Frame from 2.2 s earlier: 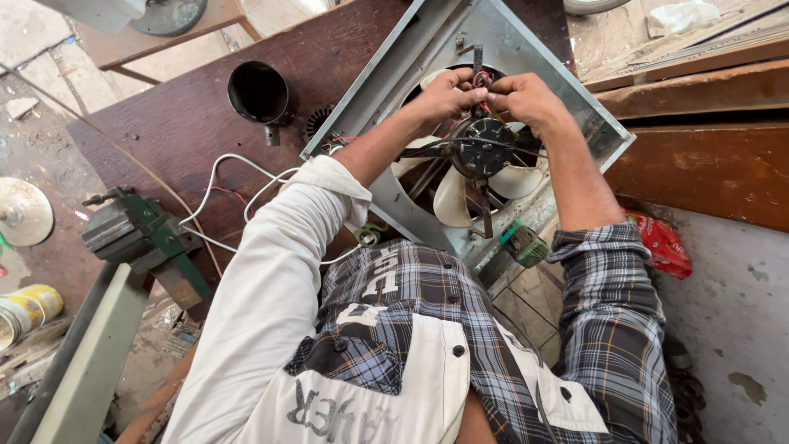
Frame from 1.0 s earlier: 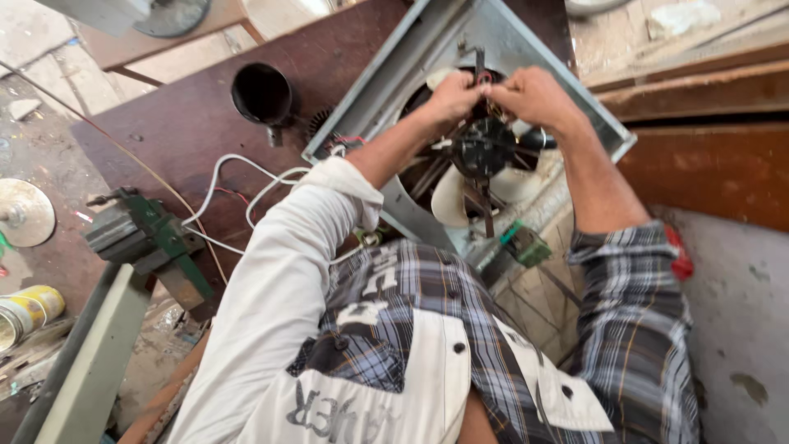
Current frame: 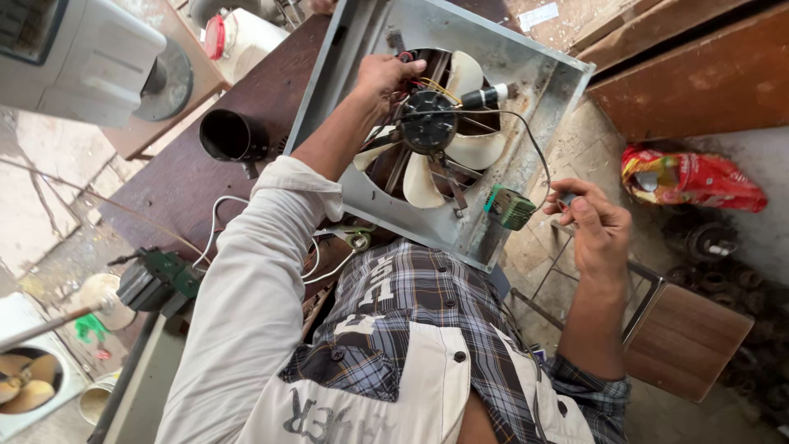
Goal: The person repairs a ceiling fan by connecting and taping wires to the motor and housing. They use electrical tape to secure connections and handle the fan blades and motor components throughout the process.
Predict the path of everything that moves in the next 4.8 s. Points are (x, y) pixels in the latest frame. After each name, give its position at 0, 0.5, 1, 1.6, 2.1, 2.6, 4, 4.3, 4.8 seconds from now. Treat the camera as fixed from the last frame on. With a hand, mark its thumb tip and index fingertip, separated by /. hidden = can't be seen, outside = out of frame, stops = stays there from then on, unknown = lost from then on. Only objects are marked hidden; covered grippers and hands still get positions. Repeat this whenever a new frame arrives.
exhaust fan in square metal housing: (434, 130) (424, 126) (440, 128) (457, 116) (454, 106) (393, 125) (449, 71) stops
small black capacitor: (567, 200) (526, 207) (422, 213) (408, 225) (398, 230) (361, 274) (352, 302) (337, 298) (395, 320)
left hand: (422, 61)/(415, 67) (413, 56)/(406, 62) (419, 194)/(431, 184) (403, 209)/(415, 205) (401, 209)/(404, 204) (354, 257)/(354, 249) (338, 290)/(333, 283) (313, 286)/(323, 280) (403, 329)/(409, 331)
right hand: (580, 198)/(564, 215) (543, 205)/(529, 219) (469, 169)/(453, 177) (510, 143)/(508, 130) (489, 151)/(493, 124) (387, 206)/(383, 198) (348, 179)/(327, 155) (399, 239)/(396, 221) (472, 240)/(469, 232)

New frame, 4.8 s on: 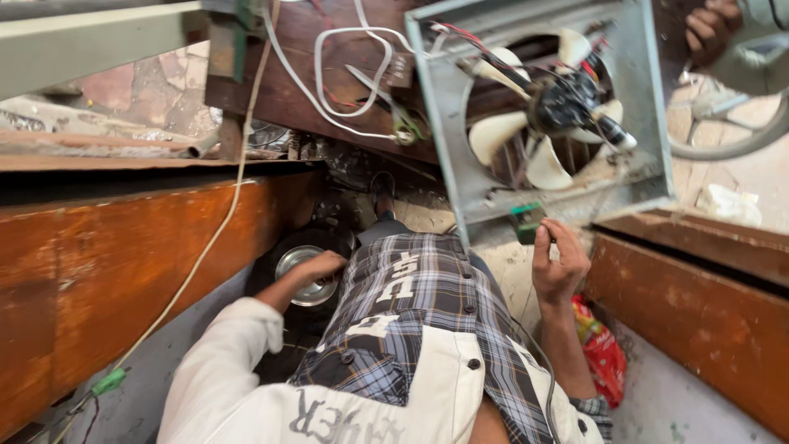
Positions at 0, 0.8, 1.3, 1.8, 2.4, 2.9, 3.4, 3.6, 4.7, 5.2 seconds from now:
exhaust fan in square metal housing: (545, 111) (545, 111) (545, 111) (545, 111) (545, 111) (545, 111) (575, 110) (583, 108) (678, 118) (653, 95)
small black capacitor: (372, 233) (399, 320) (535, 295) hidden hidden hidden hidden hidden hidden hidden
left hand: (352, 249)/(350, 256) (403, 307)/(403, 306) (535, 287)/(528, 283) (511, 281)/(503, 276) (428, 273)/(424, 270) (399, 179)/(397, 177) (384, 170)/(380, 168) (378, 174)/(374, 173) (355, 128)/(353, 123) (629, 67)/outside
right hand: (543, 226)/(546, 218) (583, 263)/(589, 258) (550, 297)/(547, 281) (652, 256)/(660, 247) (622, 291)/(622, 283) (603, 172)/(605, 160) (620, 103)/(575, 130) (632, 99)/(588, 129) (720, 207)/(652, 195) (682, 204)/(626, 181)

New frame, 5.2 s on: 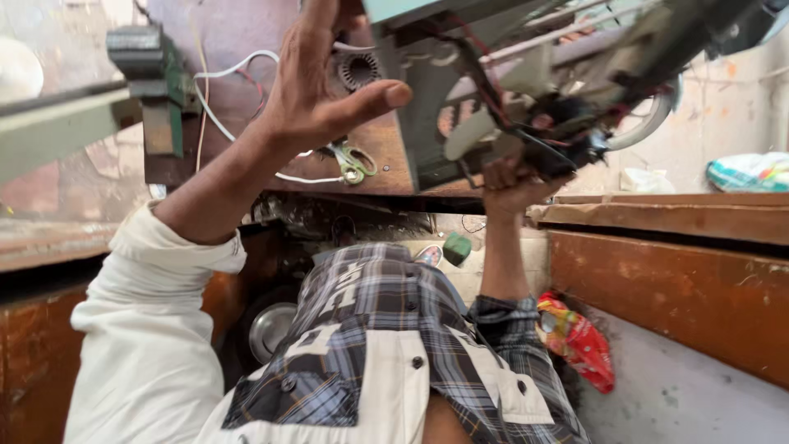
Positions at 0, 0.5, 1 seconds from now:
exhaust fan in square metal housing: (536, 92) (457, 87) (448, 63)
left hand: (386, 96)/outside (473, 48)/outside (435, 47)/outside
right hand: (571, 184)/(518, 176) (553, 167)/(515, 165) (503, 167)/(493, 149)

